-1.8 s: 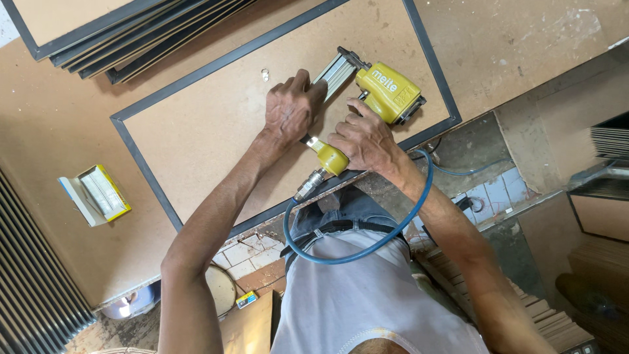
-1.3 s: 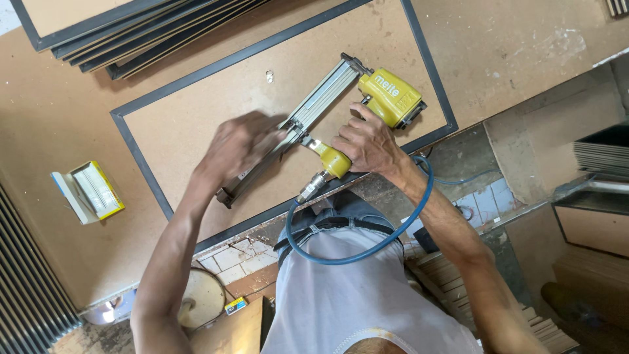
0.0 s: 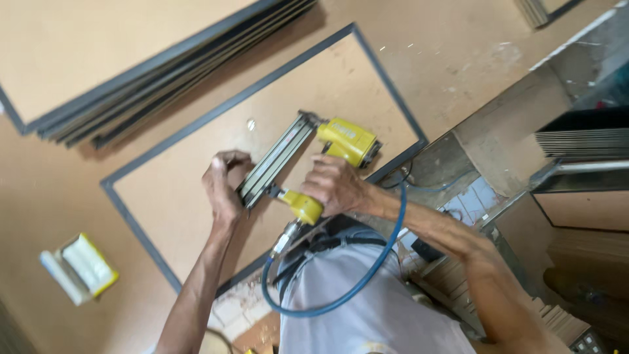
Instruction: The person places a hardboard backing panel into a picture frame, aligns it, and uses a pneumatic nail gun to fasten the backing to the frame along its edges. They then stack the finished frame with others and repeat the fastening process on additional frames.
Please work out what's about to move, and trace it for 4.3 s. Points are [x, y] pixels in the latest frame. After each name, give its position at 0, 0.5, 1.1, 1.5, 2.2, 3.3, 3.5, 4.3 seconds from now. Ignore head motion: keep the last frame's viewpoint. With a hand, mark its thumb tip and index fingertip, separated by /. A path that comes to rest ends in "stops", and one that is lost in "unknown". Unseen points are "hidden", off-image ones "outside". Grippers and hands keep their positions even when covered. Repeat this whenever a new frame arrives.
yellow pneumatic nail gun: [329, 160] [318, 160] [398, 142] [353, 121] [351, 127] [309, 69] [311, 67] [373, 113]
left hand: [214, 161]/[243, 158] [191, 136]/[219, 133] [366, 196]/[349, 145] [323, 177]/[321, 149] [325, 181]/[315, 150] [293, 132]/[282, 103] [298, 130]/[289, 102] [291, 152]/[273, 122]
right hand: [302, 205]/[306, 192] [291, 206]/[300, 185] [390, 147]/[393, 135] [348, 128]/[366, 108] [343, 137]/[363, 113] [297, 76]/[323, 46] [295, 77]/[324, 45] [365, 139]/[361, 111]

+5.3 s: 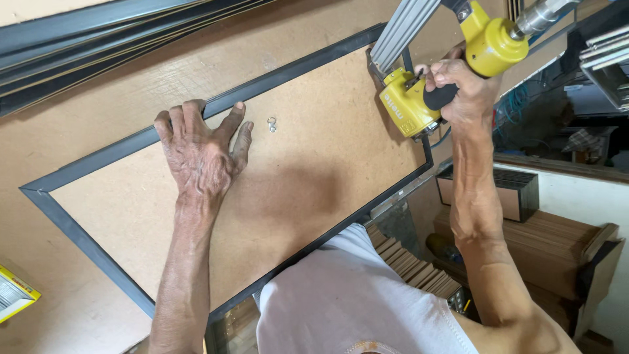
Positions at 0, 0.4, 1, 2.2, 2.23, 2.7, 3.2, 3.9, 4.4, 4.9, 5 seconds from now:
yellow pneumatic nail gun: [437, 84] [435, 86] [365, 114] [263, 142] [261, 142] [266, 141] [197, 136] [119, 139] [182, 246] [202, 220] [214, 215]
left hand: [247, 124]/[237, 108] [250, 128]/[240, 109] [262, 117]/[250, 96] [139, 119]/[143, 112] [140, 119]/[142, 112] [145, 116]/[141, 110] [188, 243]/[114, 234] [191, 265]/[135, 253] [186, 259]/[133, 246] [185, 249]/[132, 238] [181, 253]/[127, 244]
right hand: [445, 69]/[453, 58] [445, 73]/[452, 57] [373, 109]/[378, 90] [271, 137]/[269, 116] [271, 138]/[269, 116] [279, 143]/[277, 120] [221, 150]/[230, 141] [146, 152]/[163, 144] [210, 261]/[223, 257] [229, 232]/[228, 225] [249, 231]/[250, 222]

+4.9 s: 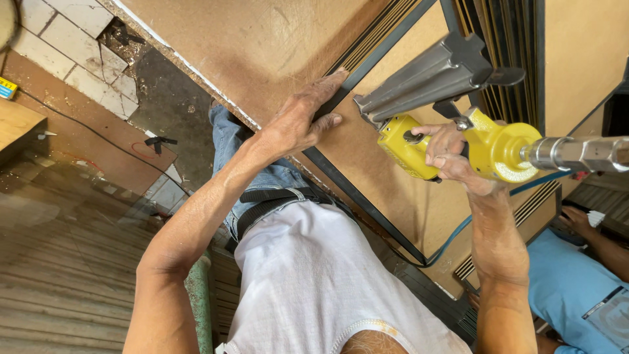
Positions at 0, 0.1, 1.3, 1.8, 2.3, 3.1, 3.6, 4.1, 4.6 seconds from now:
yellow pneumatic nail gun: [444, 138] [446, 144] [440, 205] [449, 231] [456, 236] [470, 266] [482, 282] [434, 252] [434, 256]
black picture frame with hardboard backing: [408, 133] [408, 133] [408, 133] [408, 133] [408, 133] [408, 133] [408, 133] [408, 133] [382, 130]
left hand: [342, 120]/[344, 71] [341, 118]/[340, 69] [321, 180]/[356, 126] [346, 209]/[384, 158] [346, 210]/[384, 159] [374, 232]/[407, 198] [378, 237]/[412, 199] [380, 227]/[406, 190] [372, 32]/outside
right hand: [439, 160]/[453, 158] [440, 173]/[453, 172] [461, 239]/[453, 234] [474, 267]/[474, 242] [488, 256]/[477, 246] [477, 319]/[474, 295] [487, 295]/[485, 294] [431, 264]/[436, 268] [433, 262]/[440, 265]

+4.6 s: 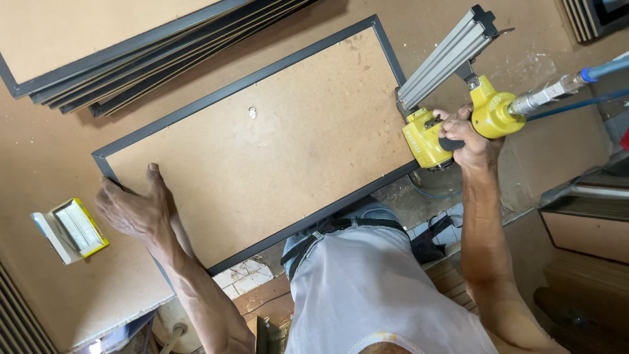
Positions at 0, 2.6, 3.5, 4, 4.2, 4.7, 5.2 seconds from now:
yellow pneumatic nail gun: [447, 120] [512, 154] [479, 196] [454, 203] [489, 209] [426, 141] [374, 112]
black picture frame with hardboard backing: [265, 148] outside stops
left hand: [159, 165]/[104, 176] [78, 33]/[62, 21] [353, 92]/[315, 34] [350, 87]/[303, 36] [361, 99]/[337, 43] [367, 196]/[370, 131] [337, 165]/[336, 131]
right hand: [456, 126]/[465, 116] [535, 156]/[545, 150] [484, 195]/[492, 192] [457, 208]/[460, 204] [494, 215]/[502, 204] [417, 128]/[418, 120] [365, 114]/[388, 98]

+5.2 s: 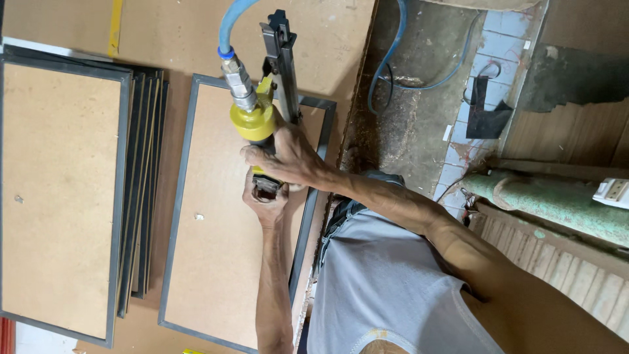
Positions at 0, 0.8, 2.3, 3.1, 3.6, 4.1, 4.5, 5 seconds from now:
yellow pneumatic nail gun: [263, 130] [269, 118] [254, 157] [263, 154] [265, 156] [201, 133] [196, 128] [197, 126]
left hand: [289, 182]/[267, 161] [291, 168]/[265, 143] [282, 194]/[258, 185] [286, 185]/[260, 179] [281, 182]/[268, 185] [238, 169]/[216, 163] [233, 174]/[205, 157] [231, 178]/[208, 154]
right hand: [246, 149]/[252, 118] [245, 136]/[247, 127] [237, 181]/[255, 156] [245, 169]/[253, 143] [247, 169]/[253, 147] [190, 159]/[197, 110] [184, 155]/[191, 102] [189, 154]/[186, 103]

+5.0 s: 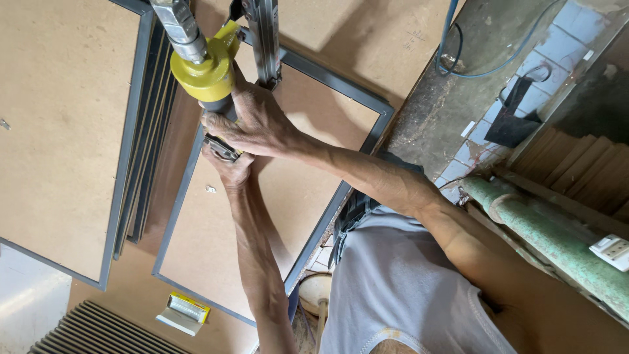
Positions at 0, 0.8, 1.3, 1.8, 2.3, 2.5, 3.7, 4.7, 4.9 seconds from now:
yellow pneumatic nail gun: [222, 88] [319, 66] [296, 33] [282, 35] [255, 125] [243, 132] [193, 202] [151, 221] [137, 234]
left hand: [250, 157]/[226, 117] [209, 177]/[194, 182] [216, 179]/[203, 188] [220, 175]/[206, 182] [217, 169]/[203, 175] [215, 165]/[201, 173] [181, 209]/[175, 209] [254, 265]/[225, 270] [262, 271]/[233, 273]
right hand: [208, 122]/[214, 59] [313, 61]/[319, 47] [284, 20]/[284, 3] [271, 23]/[263, 1] [256, 124]/[242, 104] [240, 129]/[227, 113] [193, 201]/[179, 193] [163, 221]/[155, 219] [150, 233]/[148, 232]

